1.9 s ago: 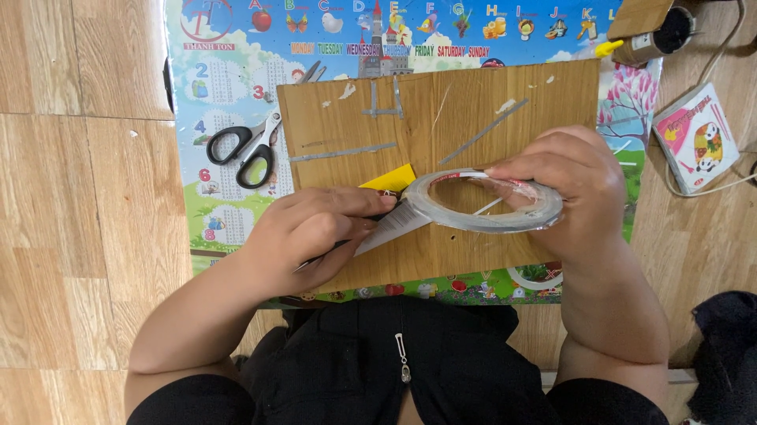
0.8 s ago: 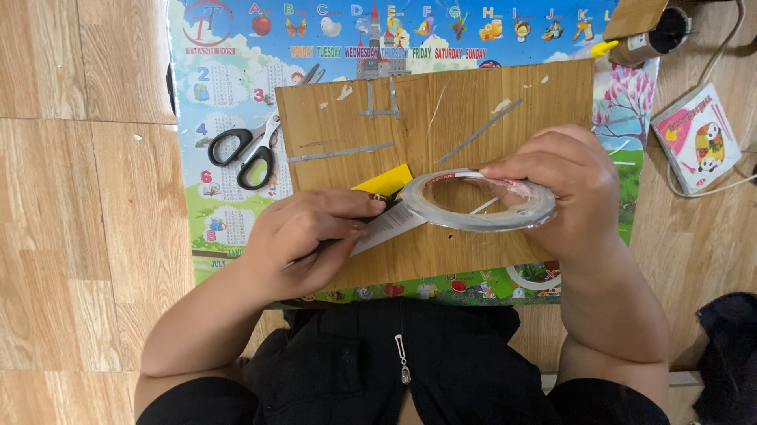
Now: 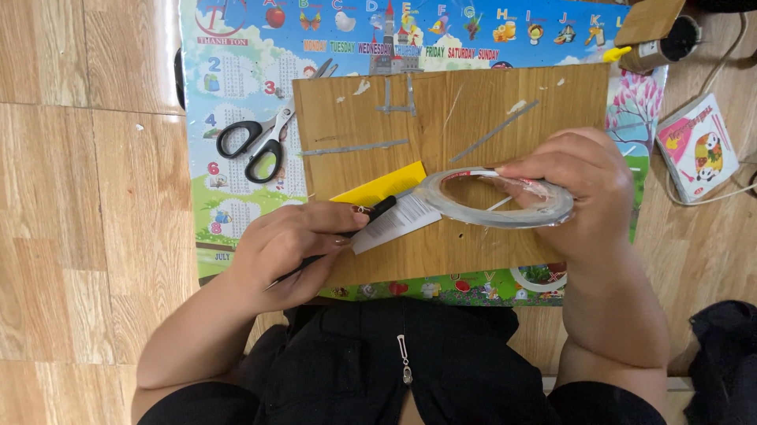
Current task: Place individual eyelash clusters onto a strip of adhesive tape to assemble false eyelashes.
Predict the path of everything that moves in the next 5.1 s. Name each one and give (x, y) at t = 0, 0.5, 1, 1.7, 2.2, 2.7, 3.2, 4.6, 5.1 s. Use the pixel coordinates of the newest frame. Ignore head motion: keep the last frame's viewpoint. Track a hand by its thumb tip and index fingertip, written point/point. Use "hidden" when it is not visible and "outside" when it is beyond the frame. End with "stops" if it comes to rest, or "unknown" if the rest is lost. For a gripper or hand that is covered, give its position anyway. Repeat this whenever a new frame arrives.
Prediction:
roll of thin silver tape: (497, 197) (498, 195) (498, 193) (501, 188) (505, 168) (491, 118) (491, 117) (509, 127) (508, 131)
black tweezers: (334, 243) (308, 254) (293, 261) (292, 260) (287, 236) (281, 220) stops
black-handled scissors: (278, 122) (278, 122) (278, 122) (278, 122) (278, 122) (256, 109) (140, 130) hidden hidden
left hand: (339, 239)/(336, 249) (311, 251)/(306, 259) (293, 261)/(288, 269) (276, 277)/(274, 284) (286, 235)/(273, 196) (237, 130)/(231, 109) (134, 197)/(127, 125) unknown
right hand: (492, 174)/(505, 172) (495, 170)/(505, 171) (499, 169)/(506, 168) (500, 163)/(506, 164) (503, 144)/(507, 149) (496, 126)/(501, 129) (495, 119)/(500, 122) (499, 113)/(502, 123) (504, 113)/(506, 124)

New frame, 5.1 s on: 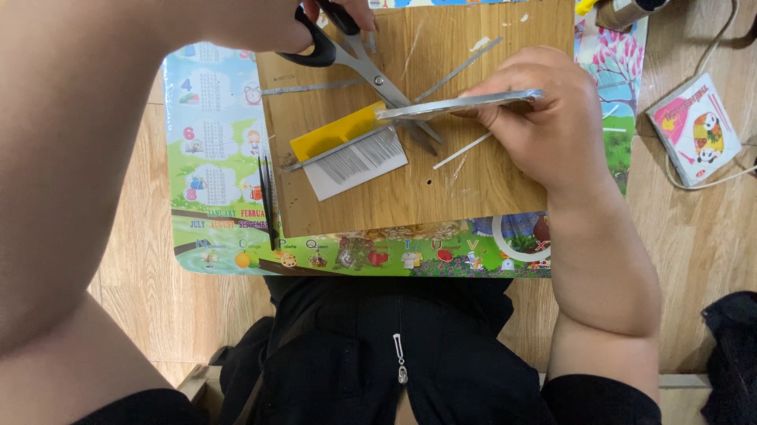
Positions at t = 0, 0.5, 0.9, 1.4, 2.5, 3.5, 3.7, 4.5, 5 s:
roll of thin silver tape: (461, 104) (744, 196) (620, 246) (578, 266) stops
black tweezers: (269, 204) (269, 204) (269, 204) (269, 204) (246, 278) (261, 291) (258, 287) (256, 286) (194, 314)
black-handled scissors: hidden hidden (211, 181) (240, 208) (196, 274) stops
right hand: (463, 93)/(465, 102) (649, 162)/(681, 175) (587, 262)/(602, 252) (620, 237)/(663, 234) (454, 146)/(462, 156) (445, 149)/(459, 151) (443, 151)/(455, 154) (437, 148)/(457, 152) (433, 152)/(453, 157)

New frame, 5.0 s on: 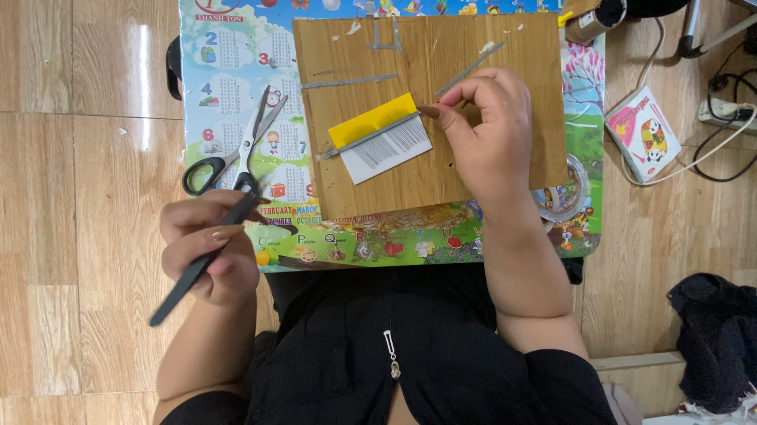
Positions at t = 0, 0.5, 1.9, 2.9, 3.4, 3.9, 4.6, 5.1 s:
black tweezers: (207, 256) (209, 220) (348, 19) (315, 126) (343, 129) (342, 129) (342, 130) (328, 140)
left hand: (217, 262)/(225, 232) (212, 236)/(219, 207) (377, 19)/(348, 37) (337, 124)/(350, 110) (365, 130)/(375, 122) (367, 133)/(373, 125) (364, 135)/(371, 128) (352, 138)/(363, 133)
right hand: (428, 103)/(447, 105) (415, 113)/(432, 104) (421, 95)/(436, 99) (402, 93)/(414, 95) (400, 92)/(411, 96) (402, 94)/(414, 98) stops

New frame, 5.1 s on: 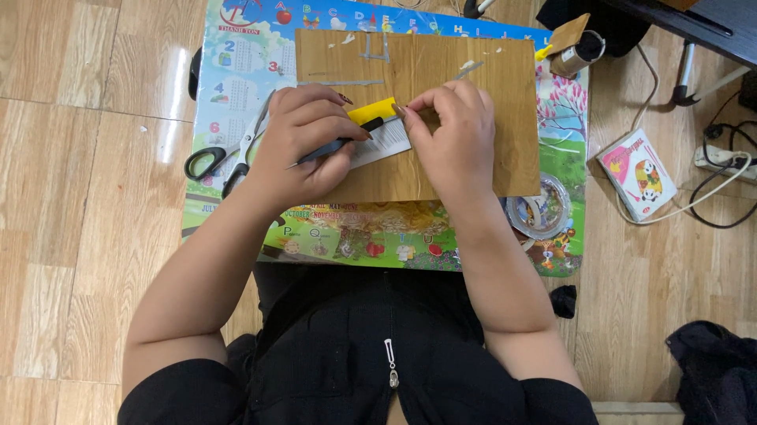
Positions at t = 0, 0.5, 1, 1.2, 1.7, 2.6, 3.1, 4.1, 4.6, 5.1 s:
black tweezers: (334, 144) (305, 156) (290, 171) (282, 166) (279, 164) (266, 162) (263, 175) (283, 247) hidden hidden
left hand: (353, 142)/(363, 139) (322, 151)/(336, 151) (304, 164)/(319, 164) (299, 160)/(313, 157) (295, 161)/(309, 158) (285, 157)/(297, 151) (291, 164)/(291, 170) (349, 256)/(374, 269) unknown
right hand: (405, 111)/(416, 115) (407, 112)/(417, 116) (408, 113)/(419, 114) (409, 111)/(421, 114) (410, 112)/(420, 115) (409, 113)/(420, 116) (406, 114)/(419, 119) (411, 107)/(424, 111) (423, 74)/(433, 82) (417, 67)/(426, 71)

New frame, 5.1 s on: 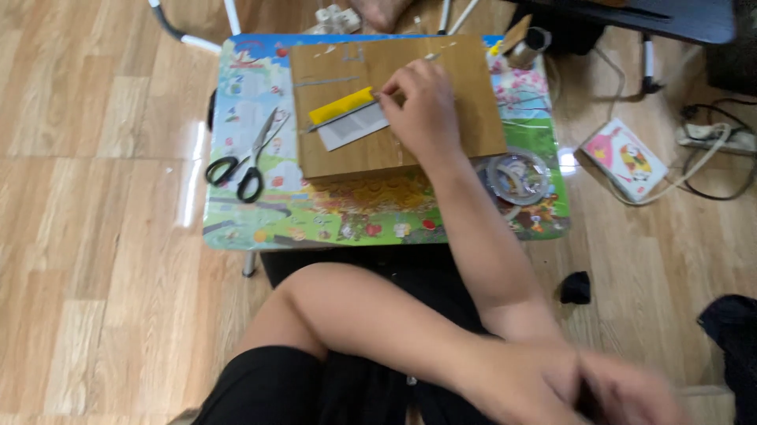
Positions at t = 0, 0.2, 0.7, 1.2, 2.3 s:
black tweezers: hidden hidden (217, 111) (322, 87) (331, 85)
right hand: (383, 99)/(390, 101) (380, 99)/(388, 101) (396, 109)/(403, 109) (402, 89)/(410, 88) (399, 78)/(410, 80)

